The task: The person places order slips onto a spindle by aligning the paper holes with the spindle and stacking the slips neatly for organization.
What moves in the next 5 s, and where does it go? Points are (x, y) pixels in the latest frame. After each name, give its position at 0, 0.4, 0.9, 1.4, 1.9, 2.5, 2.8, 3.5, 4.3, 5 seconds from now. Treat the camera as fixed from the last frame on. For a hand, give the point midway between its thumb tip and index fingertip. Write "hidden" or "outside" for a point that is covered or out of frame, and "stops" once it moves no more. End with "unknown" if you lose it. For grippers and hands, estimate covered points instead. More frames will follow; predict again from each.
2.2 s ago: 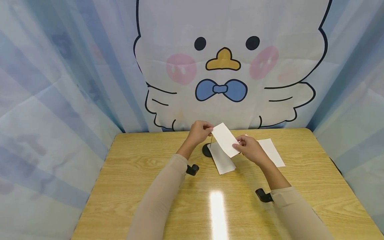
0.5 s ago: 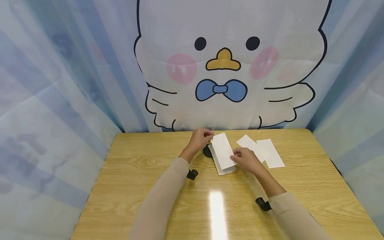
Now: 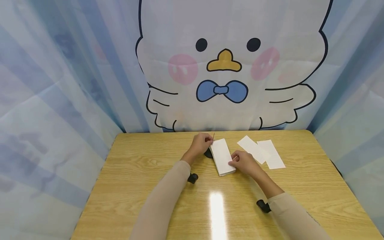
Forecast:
left hand: (214, 141) (213, 144) (214, 145) (213, 145) (212, 144) (211, 148) stops
right hand: (231, 160) (231, 162) (231, 163) (232, 163) (240, 158) (262, 152) (272, 153) (278, 159) stops

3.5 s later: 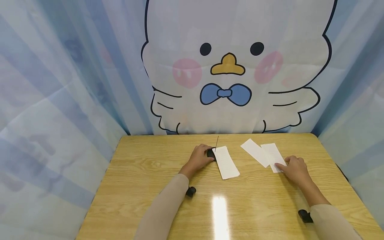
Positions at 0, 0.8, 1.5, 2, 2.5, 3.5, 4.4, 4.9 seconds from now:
white paper order slip: (274, 157) (274, 157) (275, 155) (274, 156) (277, 155) (274, 147) (268, 136) (254, 134)
left hand: (214, 152) (214, 152) (214, 152) (214, 152) (214, 152) (209, 144) (212, 129) (219, 126)
right hand: (282, 162) (282, 163) (282, 162) (282, 159) (287, 156) (284, 149) (276, 139) (264, 137)

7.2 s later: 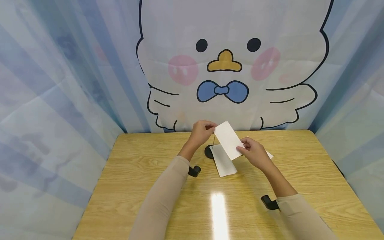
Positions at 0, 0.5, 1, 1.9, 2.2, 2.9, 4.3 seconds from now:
white paper order slip: (229, 140) (229, 141) (229, 142) (228, 143) (228, 144) (227, 147) (223, 159)
left hand: (217, 127) (217, 129) (217, 129) (217, 130) (216, 130) (216, 133) (215, 144)
right hand: (238, 145) (238, 146) (237, 146) (236, 148) (235, 149) (234, 153) (230, 160)

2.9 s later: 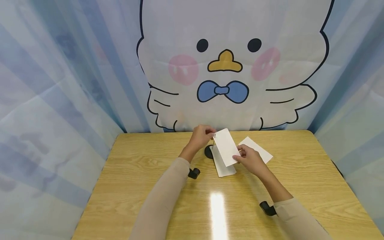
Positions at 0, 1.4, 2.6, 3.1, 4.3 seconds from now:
white paper order slip: (227, 147) (223, 159) stops
left hand: (216, 133) (215, 144) (213, 144) (213, 147) (213, 151)
right hand: (234, 153) (230, 160) (237, 161) (252, 155) (264, 154)

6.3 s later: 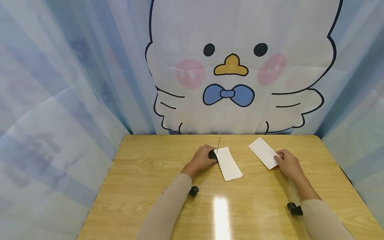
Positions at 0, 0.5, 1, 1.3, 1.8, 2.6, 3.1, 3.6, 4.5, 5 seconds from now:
white paper order slip: (265, 153) (266, 150) (266, 146) (263, 141) (257, 135) (245, 134) (239, 136) (236, 141) (235, 144) (234, 145)
left hand: (217, 154) (217, 152) (215, 142) (216, 136) (224, 128) (228, 123) (225, 124) (224, 127) (223, 131) (222, 132)
right hand: (275, 154) (278, 152) (277, 147) (275, 143) (270, 137) (258, 135) (251, 140) (247, 145) (245, 148) (244, 149)

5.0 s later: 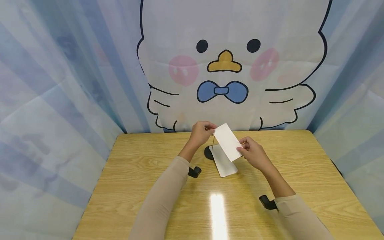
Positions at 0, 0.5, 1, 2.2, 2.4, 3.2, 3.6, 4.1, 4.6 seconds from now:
white paper order slip: (229, 142) (228, 143) (228, 144) (227, 150) (226, 152) (224, 157) (223, 159) stops
left hand: (217, 130) (217, 130) (217, 131) (216, 136) (216, 137) (216, 142) (215, 144) stops
right hand: (238, 146) (238, 147) (237, 148) (236, 154) (235, 156) (233, 162) (233, 164) stops

